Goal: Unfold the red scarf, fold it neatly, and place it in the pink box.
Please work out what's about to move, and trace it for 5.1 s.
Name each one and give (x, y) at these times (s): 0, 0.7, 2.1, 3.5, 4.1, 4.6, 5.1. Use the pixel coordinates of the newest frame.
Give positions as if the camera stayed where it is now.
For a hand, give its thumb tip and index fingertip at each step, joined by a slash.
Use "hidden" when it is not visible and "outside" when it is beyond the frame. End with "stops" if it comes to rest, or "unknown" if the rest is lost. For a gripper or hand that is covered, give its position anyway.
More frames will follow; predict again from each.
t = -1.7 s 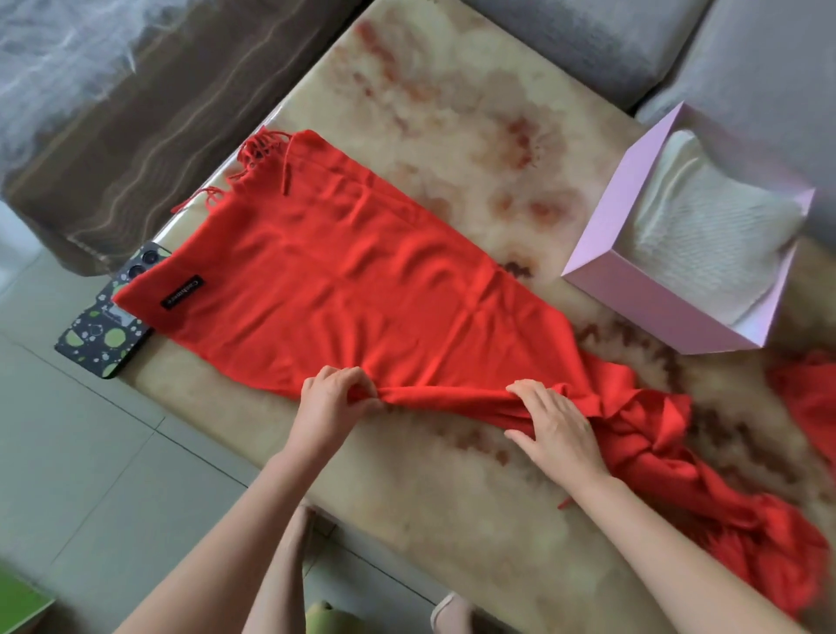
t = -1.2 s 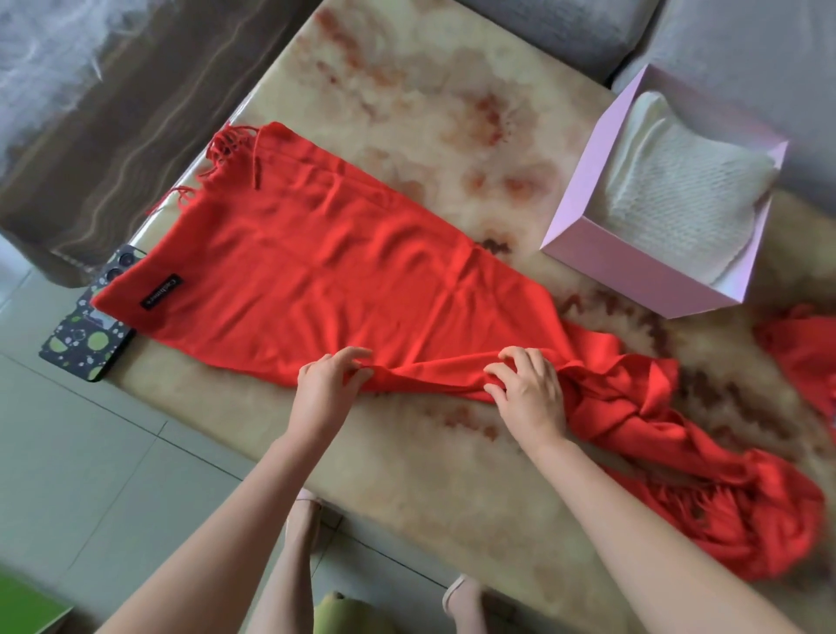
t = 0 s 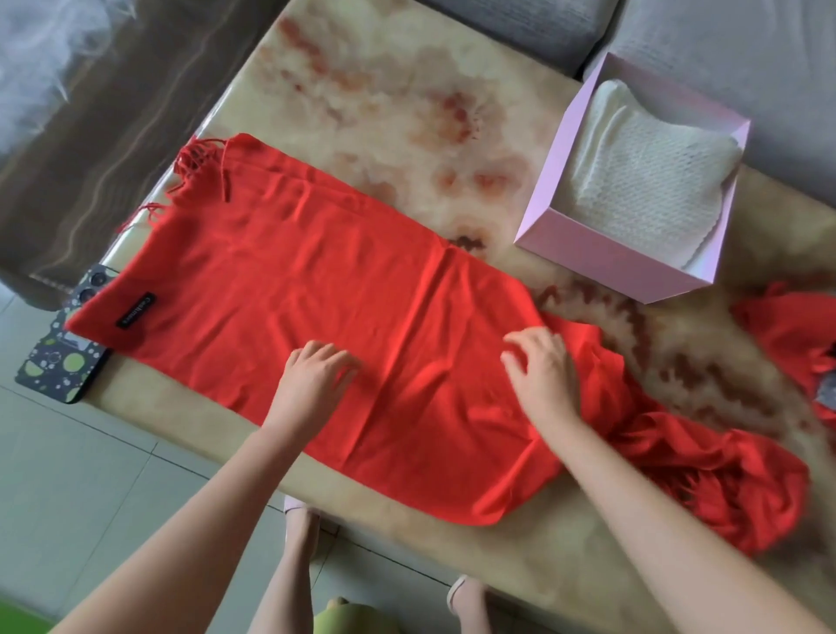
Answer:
red fringed scarf: (418, 359) (426, 358) (391, 324) (517, 401) (647, 440) (630, 430) (687, 463)
left hand: (356, 369)/(354, 370) (426, 241)/(440, 221) (521, 300)/(513, 298) (667, 445)/(679, 426) (794, 478)/(810, 457) (793, 492)/(789, 471) outside/(834, 495)
right hand: (508, 354)/(507, 341) (526, 299)/(529, 293) (633, 347)/(632, 343) (810, 537)/(815, 526) outside outside outside

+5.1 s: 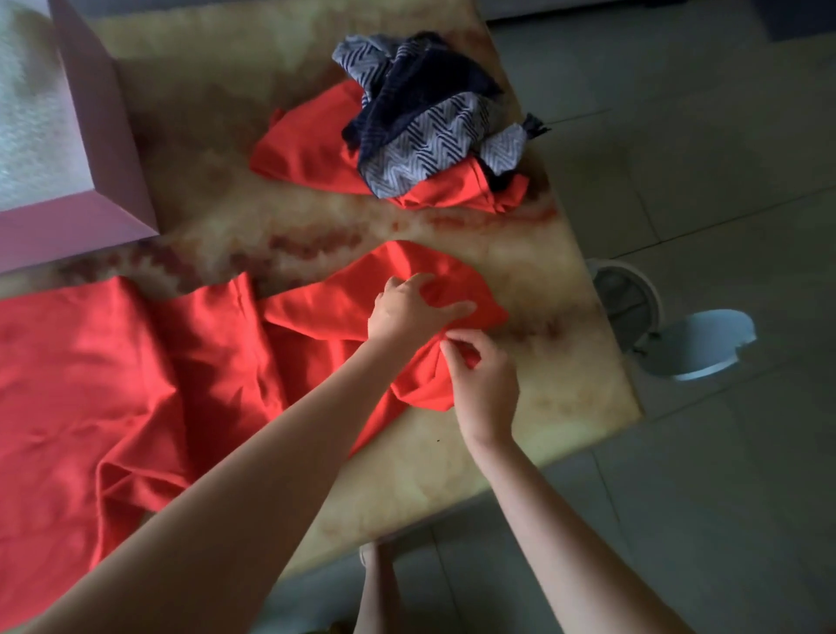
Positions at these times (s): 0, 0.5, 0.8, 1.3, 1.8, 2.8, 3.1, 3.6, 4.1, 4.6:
red fringed scarf: (222, 379) (179, 363) (157, 368) (197, 347) (394, 369) (493, 321) (450, 337) (370, 361) (327, 374) (332, 378)
left hand: (468, 307)/(431, 274) (304, 274)/(307, 286) (302, 260)/(298, 229) (414, 252)/(410, 243) (492, 220)/(484, 202) (604, 179)/(601, 185) (543, 245)/(548, 235) (411, 269)/(411, 240) (365, 290)/(362, 266) (380, 282)/(366, 264)
right hand: (445, 340)/(445, 333) (386, 430)/(402, 439) (415, 360)/(439, 349) (471, 351)/(468, 356) (565, 377)/(564, 380) (727, 316)/(744, 320) (590, 359)/(596, 353) (507, 386)/(530, 351) (444, 406)/(473, 409) (475, 399)/(483, 397)

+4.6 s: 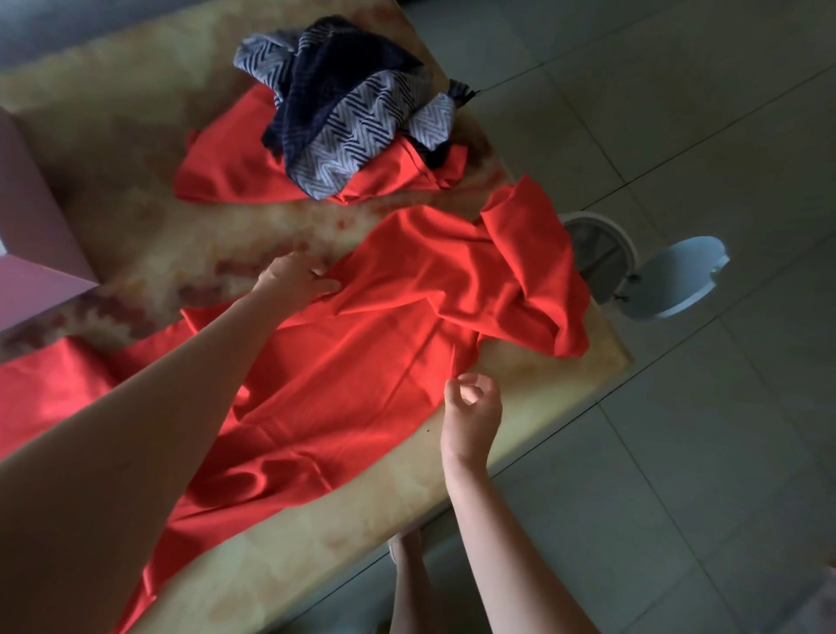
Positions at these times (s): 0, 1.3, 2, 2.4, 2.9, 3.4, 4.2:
red fringed scarf: (307, 392) (349, 362) (282, 384) (277, 380) (292, 380) (271, 338) (310, 378)
left hand: (338, 285)/(321, 270) (416, 178)/(413, 142) (293, 244)/(287, 223) (284, 218)/(277, 211) (277, 221)/(262, 200) (438, 280)/(448, 245) (395, 227)/(397, 225)
right hand: (455, 382)/(462, 379) (499, 357)/(519, 338) (438, 388)/(465, 369) (428, 409)/(484, 395) (451, 400)/(486, 393) (538, 297)/(584, 292) (389, 371)/(391, 384)

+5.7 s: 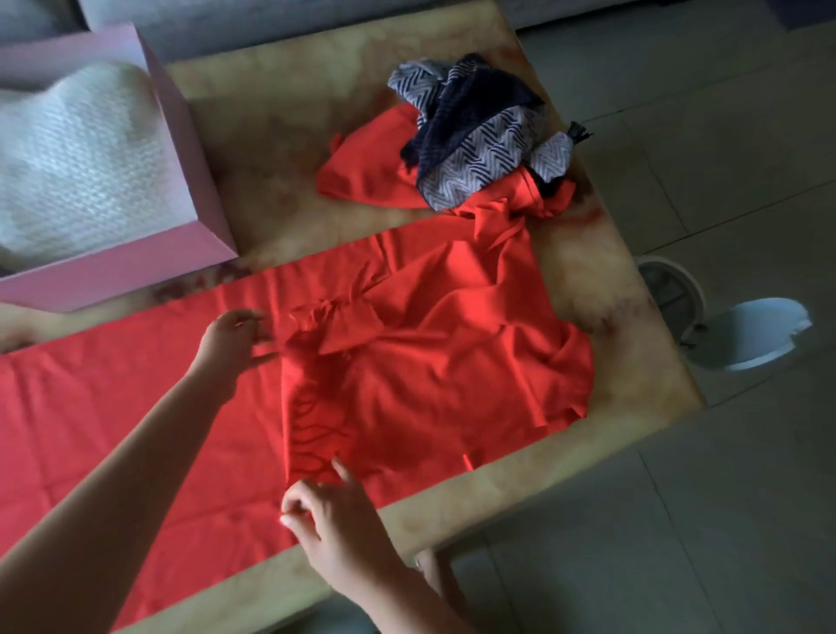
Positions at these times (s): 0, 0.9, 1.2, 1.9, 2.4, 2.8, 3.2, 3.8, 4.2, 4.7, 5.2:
red fringed scarf: (287, 405) (299, 405) (284, 409) (253, 425) (236, 427) (247, 419) (313, 413) (396, 376) (407, 371) (407, 364) (428, 355)
left hand: (256, 327)/(268, 319) (333, 298)/(324, 293) (267, 282)/(255, 282) (239, 302)/(238, 284) (211, 307)/(216, 291) (132, 355)/(143, 334) (346, 295)/(357, 281) (479, 243)/(461, 223) (478, 223)/(467, 210) (504, 221)/(487, 221) (522, 199)/(508, 199)
right hand: (282, 511)/(288, 511) (402, 434)/(407, 415) (399, 413)/(401, 411) (278, 508)/(307, 479) (283, 497)/(290, 496) (225, 577)/(227, 561) (544, 414)/(548, 413) (539, 383)/(532, 404) (520, 415)/(531, 420) (537, 387)/(538, 392) (568, 384)/(580, 386)

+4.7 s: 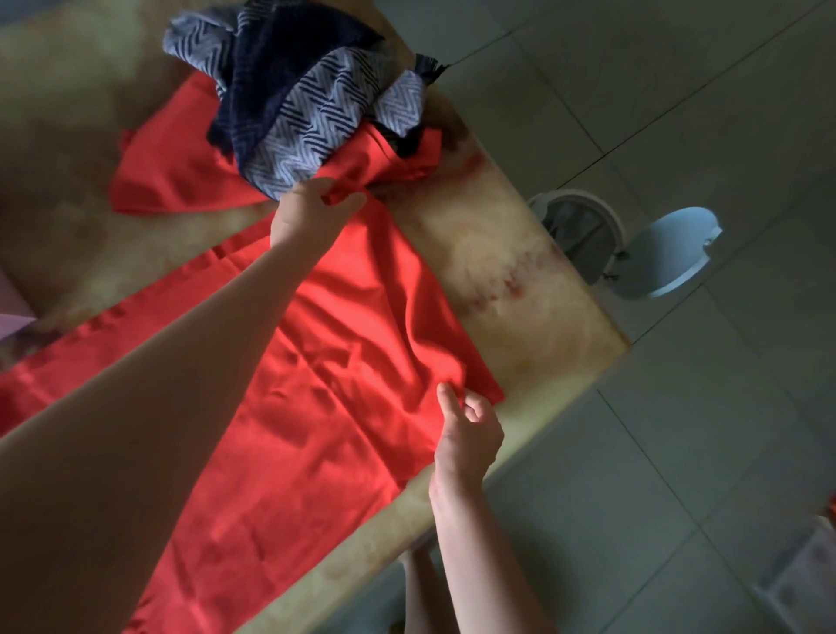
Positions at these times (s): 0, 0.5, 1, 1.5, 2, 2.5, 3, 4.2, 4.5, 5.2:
red fringed scarf: (281, 399) (298, 384) (313, 364) (314, 365) (216, 444) (226, 426) (222, 415) (222, 436) (214, 435) (197, 456)
left hand: (359, 197)/(344, 201) (370, 166)/(359, 168) (375, 155)/(365, 144) (356, 173)/(376, 130) (229, 341)/(228, 294) (248, 269)/(240, 247) (228, 241)/(229, 240) (239, 295)/(217, 262) (171, 307)/(150, 279) (129, 304)/(125, 299)
right hand: (441, 381)/(444, 386) (471, 372)/(485, 371) (528, 360)/(551, 358) (527, 372)/(550, 363) (371, 400)/(389, 365) (382, 388)/(383, 363) (378, 226)/(365, 195) (414, 388)/(420, 379) (364, 542)/(355, 493) (368, 527)/(351, 509)

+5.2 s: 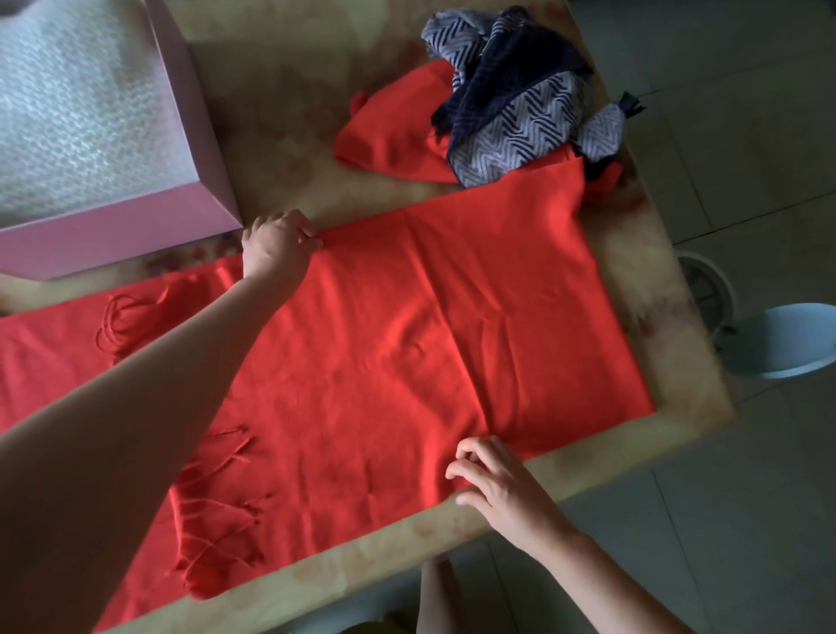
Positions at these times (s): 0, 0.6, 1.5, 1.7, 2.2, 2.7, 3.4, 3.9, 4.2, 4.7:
red fringed scarf: (333, 386) (337, 381) (194, 432) (159, 442) (103, 463) (94, 465) (92, 474) (77, 467) (69, 511) (85, 472)
left hand: (315, 238)/(311, 232) (302, 228)/(297, 218) (210, 489)/(134, 479) (218, 514)/(177, 510) (147, 559)/(153, 548) (188, 557)/(175, 564) (158, 569)/(128, 561) (124, 575)/(113, 580) (117, 579)/(104, 578) (119, 590)/(108, 586)
right hand: (457, 501)/(452, 478) (459, 476)/(465, 477) (228, 367)/(212, 338) (164, 337)/(146, 292) (103, 322)/(103, 306) (97, 319)/(89, 311) (128, 322)/(97, 306) (109, 485)/(139, 453) (3, 509)/outside (129, 532)/(144, 515)

